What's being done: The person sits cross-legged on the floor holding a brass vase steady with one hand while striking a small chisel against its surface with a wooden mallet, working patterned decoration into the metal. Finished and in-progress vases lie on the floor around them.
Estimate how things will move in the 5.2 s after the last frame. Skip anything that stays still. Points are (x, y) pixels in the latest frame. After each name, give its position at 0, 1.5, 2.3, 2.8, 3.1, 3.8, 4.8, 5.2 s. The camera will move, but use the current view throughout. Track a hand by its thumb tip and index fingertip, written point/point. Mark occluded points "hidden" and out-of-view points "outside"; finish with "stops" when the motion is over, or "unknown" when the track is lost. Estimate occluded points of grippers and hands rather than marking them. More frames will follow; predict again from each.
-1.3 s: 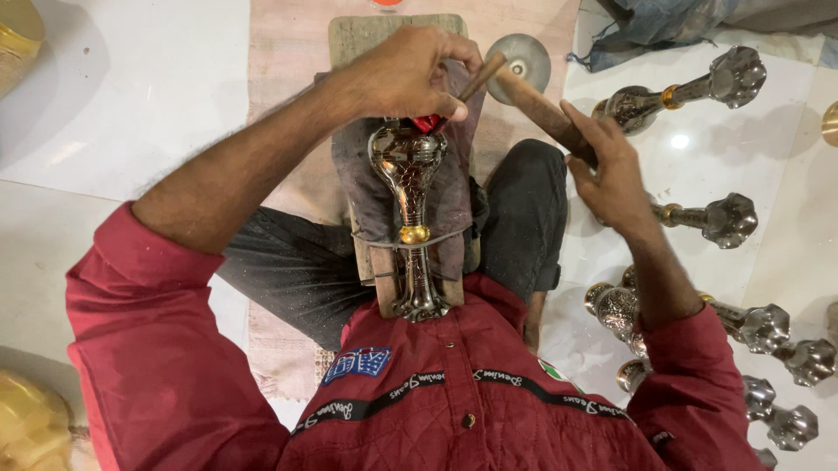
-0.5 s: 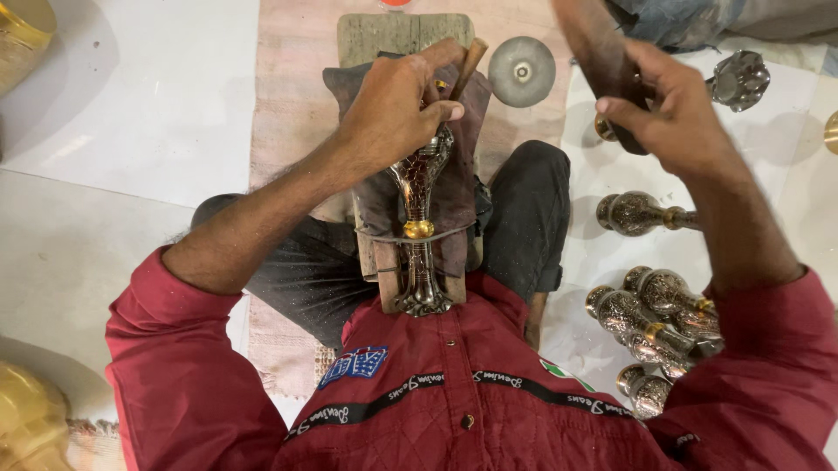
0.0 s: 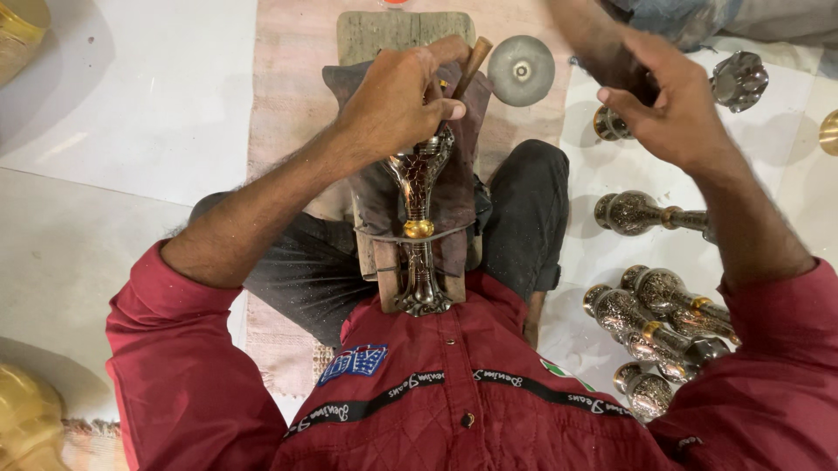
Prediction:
flat wooden mallet stick: (602, 50) (572, 68) (576, 45) (613, 60) (580, 58) (577, 56) (607, 35) (614, 53)
left hand: (462, 105)/(472, 58) (463, 111)/(480, 69) (463, 108)/(472, 67) (460, 112)/(469, 75) (464, 110)/(479, 74) (460, 114)/(477, 73) (461, 106)/(461, 68) (457, 106)/(467, 70)
right hand: (602, 102)/(605, 33) (611, 110)/(604, 48) (603, 85)/(604, 31) (603, 91)/(617, 32) (608, 92)/(620, 33) (606, 98)/(606, 39) (593, 75)/(594, 14) (598, 78)/(599, 19)

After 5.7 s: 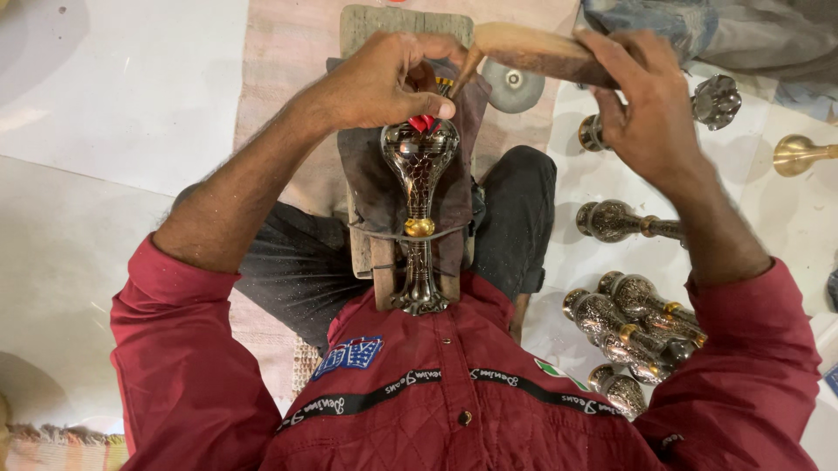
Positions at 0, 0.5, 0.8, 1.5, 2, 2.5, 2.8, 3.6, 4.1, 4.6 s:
small chisel with brown handle: (458, 82) (461, 83) (460, 85) (441, 79) stops
flat wooden mallet stick: (550, 55) (583, 50) (605, 69) (606, 47) (581, 27) (540, 36) (598, 37) (548, 43) (582, 37) (534, 62)
left hand: (450, 113)/(466, 67) (450, 115)/(473, 72) (452, 114)/(473, 80) (440, 104)/(449, 62) (444, 112)/(454, 67) (441, 111)/(455, 66) (441, 111)/(461, 62) (441, 115)/(460, 81) (441, 114)/(461, 76) (440, 108)/(461, 71)
right hand: (588, 83)/(603, 31) (586, 92)/(594, 32) (578, 96)/(592, 35) (585, 57)/(589, 2) (580, 69)/outside (594, 74)/(587, 16) (591, 74)/(593, 14) (594, 78)/(591, 20) (595, 80)/(600, 28) (572, 111)/(572, 51)

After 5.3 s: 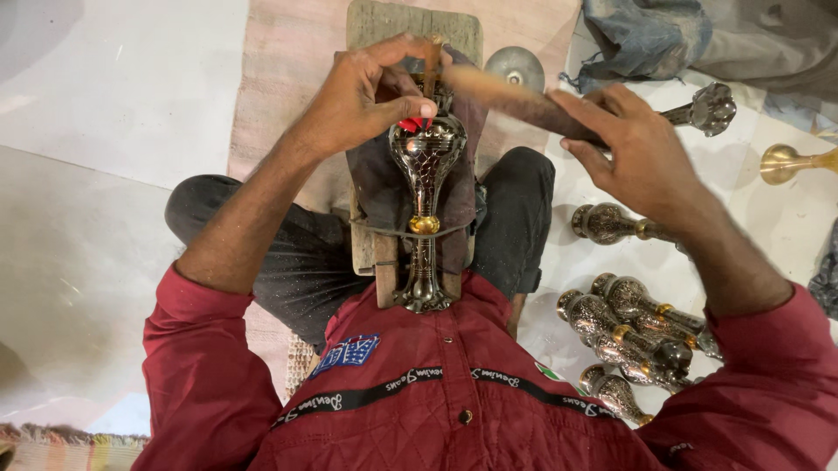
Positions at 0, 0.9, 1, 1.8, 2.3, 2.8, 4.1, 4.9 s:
flat wooden mallet stick: (524, 103) (528, 29) (596, 36) (542, 33) (595, 34) (615, 53) (517, 31) (592, 9)
left hand: (433, 111)/(441, 66) (432, 110)/(441, 59) (433, 113)/(444, 68) (436, 115)/(450, 63) (437, 110)/(454, 68) (439, 112)/(459, 70) (429, 111)/(439, 70) (429, 114)/(445, 75)
right hand: (568, 149)/(554, 94) (590, 71)/outside (583, 75)/outside (596, 78)/(585, 14) (595, 79)/(599, 13) (592, 85)/(610, 3) (590, 56)/outside (593, 55)/outside

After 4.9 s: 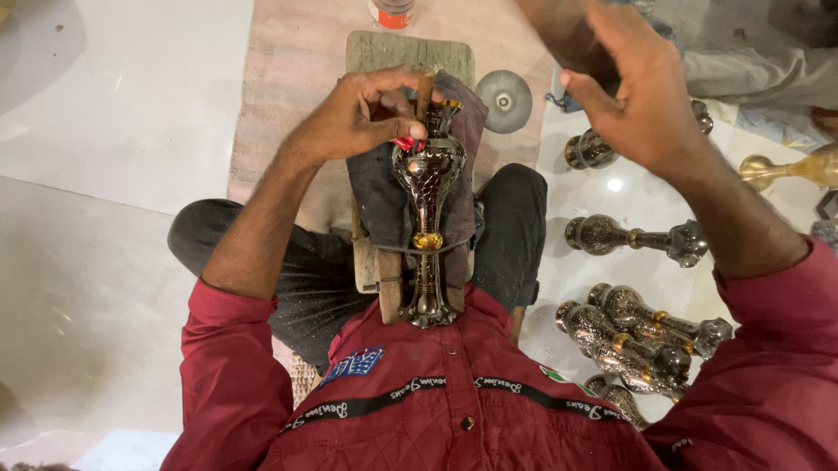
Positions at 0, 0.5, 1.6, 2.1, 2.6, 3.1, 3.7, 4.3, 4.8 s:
small chisel with brown handle: (423, 105) (426, 106) (404, 108) (404, 104) (408, 106) (409, 103) (409, 107) (409, 103) (404, 103)
flat wooden mallet stick: (574, 35) (579, 40) (512, 113) (562, 29) (473, 38) (495, 20) (479, 38) (559, 29) (480, 50)
left hand: (422, 135)/(437, 97) (425, 132)/(440, 97) (416, 126)/(421, 87) (418, 125)/(420, 86) (419, 126)/(426, 87) (419, 125)/(422, 98) (419, 124)/(426, 93) (424, 122)/(436, 89) (417, 119)/(422, 96)
right hand: (576, 77)/(569, 11) (572, 82)/(564, 16) (582, 141)/(545, 97) (565, 51)/(577, 22) (557, 55)/(543, 24) (563, 46)/(550, 14) (569, 52)/(546, 25) (557, 47)/(554, 10) (556, 76)/(537, 29)

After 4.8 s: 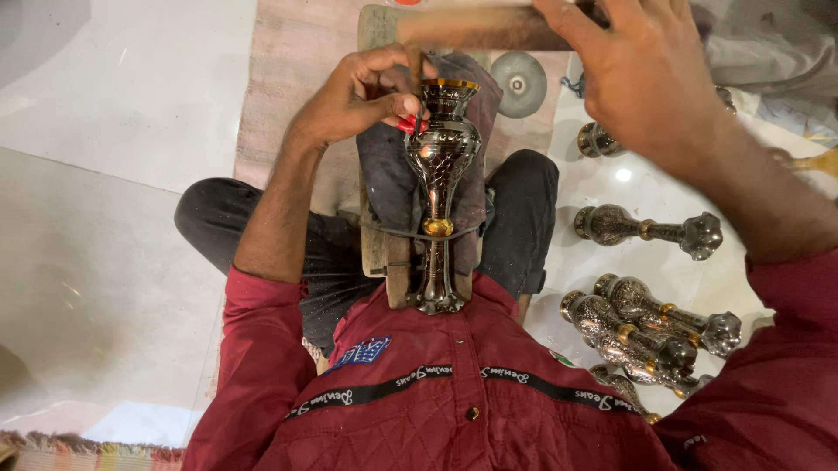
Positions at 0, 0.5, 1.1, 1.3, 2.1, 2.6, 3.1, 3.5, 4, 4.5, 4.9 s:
small chisel with brown handle: (415, 84) (457, 97) (474, 113) (475, 112) (474, 111) (475, 113) (476, 109) stops
flat wooden mallet stick: (498, 29) (513, 138) (528, 148) (599, 100) (569, 103) (569, 104) (611, 92) (564, 96) (568, 93) (579, 89) (557, 96)
left hand: (429, 100)/(435, 76) (457, 125)/(467, 83) (469, 134)/(486, 98) (471, 132)/(483, 103) (470, 131)/(482, 100) (467, 134)/(486, 99) (467, 132)/(486, 94) (468, 131)/(481, 100) (468, 132)/(478, 97) (467, 129)/(487, 84) (463, 132)/(481, 86)
right hand: (576, 59)/(559, 7) (525, 194)/(535, 145) (552, 186)/(554, 141) (580, 158)/(605, 108) (595, 147)/(611, 90) (595, 146)/(612, 88) (601, 146)/(631, 83) (605, 144)/(620, 92) (604, 142)/(619, 88) (607, 142)/(626, 83) (606, 139)/(627, 75)

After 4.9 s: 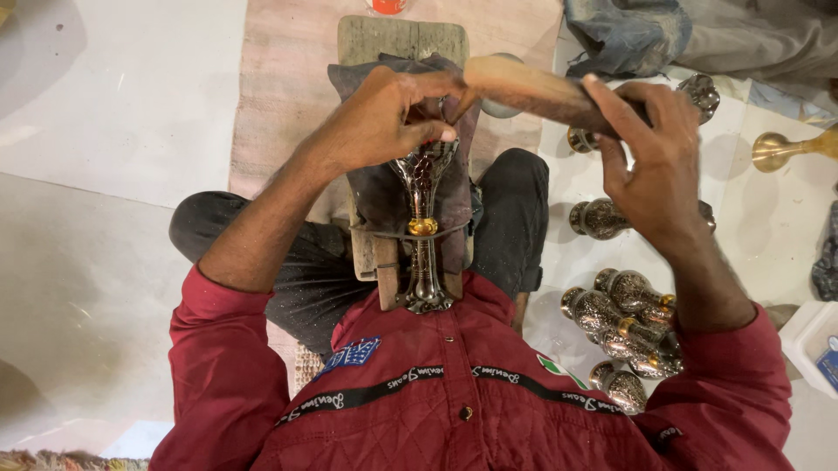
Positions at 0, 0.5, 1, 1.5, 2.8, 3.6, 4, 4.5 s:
small chisel with brown handle: (457, 113) (455, 111) (453, 109) (450, 108) (445, 112) (442, 112) (440, 111) (433, 110)
flat wooden mallet stick: (543, 94) (545, 88) (550, 84) (562, 75) (598, 52) (528, 79) (592, 46) (584, 42)
left hand: (452, 135)/(467, 89) (446, 132)/(463, 86) (451, 132)/(463, 95) (445, 134)/(462, 89) (437, 129)/(460, 87) (442, 130)/(456, 91) (436, 130)/(451, 98) (424, 128)/(445, 87)
right hand: (595, 134)/(610, 69) (601, 136)/(610, 82) (595, 127)/(608, 68) (604, 126)/(617, 62) (597, 115)/(609, 48) (603, 105)/(593, 44) (596, 106)/(605, 31) (587, 105)/(579, 34)

